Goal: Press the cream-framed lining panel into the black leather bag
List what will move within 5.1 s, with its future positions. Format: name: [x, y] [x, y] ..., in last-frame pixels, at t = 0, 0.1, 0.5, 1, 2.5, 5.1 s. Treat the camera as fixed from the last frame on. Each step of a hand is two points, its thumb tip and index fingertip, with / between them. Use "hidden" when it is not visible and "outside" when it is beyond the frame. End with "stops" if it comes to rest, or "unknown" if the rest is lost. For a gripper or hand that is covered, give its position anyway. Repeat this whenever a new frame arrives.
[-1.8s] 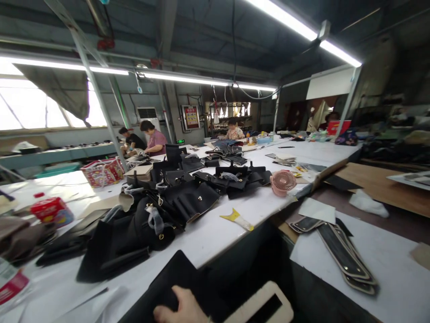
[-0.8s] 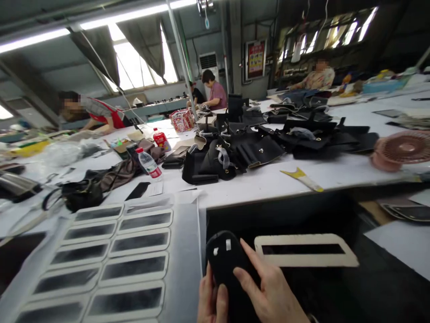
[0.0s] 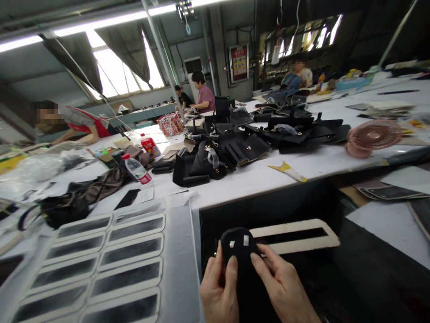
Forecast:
black leather bag: [242, 274] [242, 273] [254, 268] [263, 275] [263, 280] [291, 316]
left hand: [231, 259]/[222, 243] [233, 257]/[224, 241] [243, 261]/[241, 246] [270, 277]/[253, 238] [294, 304]/[270, 251] unknown
right hand: [252, 251]/[245, 248] [252, 247]/[247, 244] [266, 255]/[261, 258] unknown

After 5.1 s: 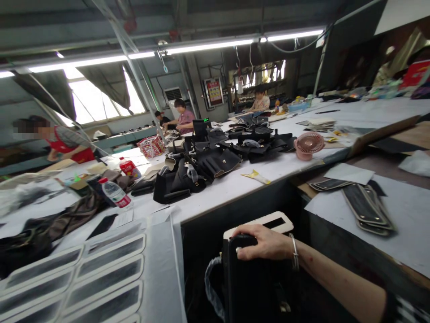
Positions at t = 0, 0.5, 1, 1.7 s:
black leather bag: [249, 283] [216, 302] outside [217, 283]
right hand: [239, 254]/[233, 244] [228, 246]/[221, 237] [224, 313]/[218, 286] [221, 270]/[223, 266]

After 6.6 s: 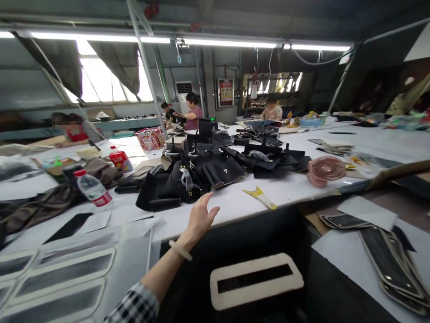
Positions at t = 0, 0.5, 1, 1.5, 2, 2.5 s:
black leather bag: [220, 171] [224, 168] [243, 163] outside hidden hidden
left hand: [217, 207]/[214, 193] [224, 175]/[222, 172] [213, 164]/[219, 157] [256, 281]/[293, 279] [271, 291]/[285, 284] outside

